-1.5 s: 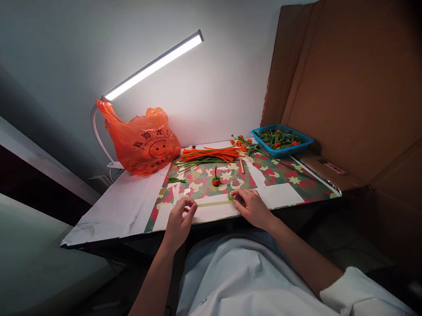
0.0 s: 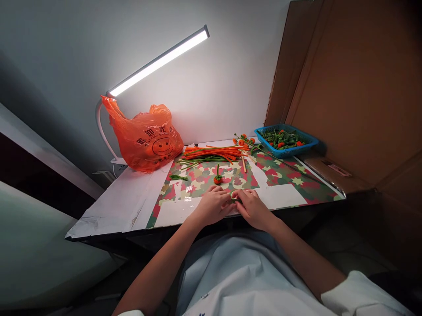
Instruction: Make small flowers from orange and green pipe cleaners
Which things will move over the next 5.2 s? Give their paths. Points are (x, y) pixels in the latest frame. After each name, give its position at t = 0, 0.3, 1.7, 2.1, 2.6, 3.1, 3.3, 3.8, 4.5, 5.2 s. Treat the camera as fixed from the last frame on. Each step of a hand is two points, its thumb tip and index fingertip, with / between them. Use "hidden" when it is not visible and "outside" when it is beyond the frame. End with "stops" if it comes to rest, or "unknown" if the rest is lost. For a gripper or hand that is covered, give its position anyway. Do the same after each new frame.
green floral tape roll: (235, 200) (234, 199) hidden hidden (250, 183) (269, 169) stops
left hand: (236, 205)/(229, 208) (233, 206)/(229, 210) (231, 197)/(226, 209) (231, 196)/(228, 208) (223, 191)/(224, 200) (211, 178)/(220, 169) (216, 171)/(223, 160) (219, 171)/(221, 159) (217, 174)/(218, 160) (216, 178)/(217, 176)
right hand: (237, 202)/(232, 201) (236, 203)/(230, 203) (235, 196)/(237, 196) (236, 193)/(237, 194) (249, 185)/(246, 179) (265, 170)/(263, 169) (237, 163)/(235, 159) (221, 163)/(222, 166) (219, 168)/(221, 171) (220, 174)/(220, 177)

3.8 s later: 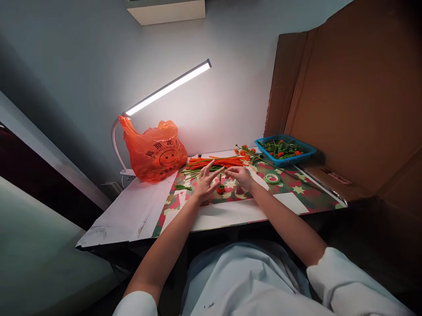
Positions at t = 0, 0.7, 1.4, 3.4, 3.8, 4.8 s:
left hand: (221, 180)/(224, 169) (220, 183)/(220, 170) (219, 187)/(220, 185) (222, 184)/(224, 186) (222, 184)/(224, 186) (222, 183)/(221, 186)
right hand: (223, 173)/(225, 175) (222, 178)/(224, 180) (223, 184)/(223, 186) (221, 179)/(223, 181) (221, 182)/(223, 181) (222, 181)/(225, 176)

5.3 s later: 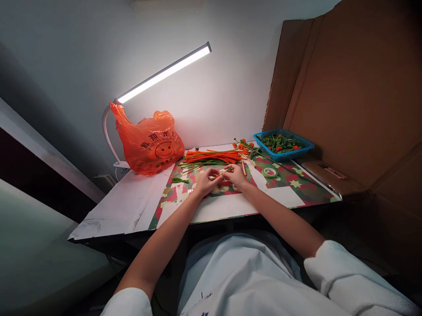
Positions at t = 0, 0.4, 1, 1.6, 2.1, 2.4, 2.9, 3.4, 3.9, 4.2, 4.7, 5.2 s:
right hand: (220, 172)/(225, 169) (221, 172)/(224, 168) (222, 171)/(226, 167) (221, 172)/(225, 167) (222, 171)/(227, 167) (222, 170)/(225, 168) (222, 174)/(219, 169) (227, 171)/(221, 168) (218, 173)/(219, 175) stops

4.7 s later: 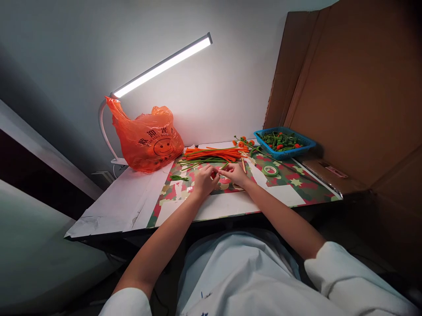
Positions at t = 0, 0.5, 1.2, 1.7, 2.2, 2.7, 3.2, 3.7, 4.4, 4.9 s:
left hand: (217, 173)/(217, 175) (220, 174)/(219, 178) (218, 171)/(219, 170) (213, 165)/(215, 170) (218, 178)/(218, 171) (216, 174)/(215, 177) (218, 174)/(218, 176) stops

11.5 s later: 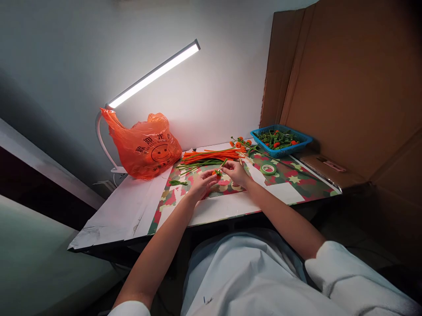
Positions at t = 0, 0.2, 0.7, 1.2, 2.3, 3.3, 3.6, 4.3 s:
orange pipe cleaner flower with green stem: (218, 173) (218, 174) (218, 175) (215, 176) (215, 178) (220, 183) (221, 182) (219, 180)
left hand: (218, 175)/(217, 172) (218, 176)/(218, 171) (217, 175)/(218, 170) (217, 176)/(216, 176) (217, 175)/(218, 178) (222, 182)/(217, 188) (221, 180)/(220, 184) (220, 177)/(218, 182)
right hand: (220, 168)/(223, 171) (219, 169)/(223, 173) (218, 171)/(221, 174) (217, 173)/(221, 177) (217, 174)/(220, 178) (218, 179)/(220, 181) (217, 178)/(220, 180) (218, 174)/(217, 177)

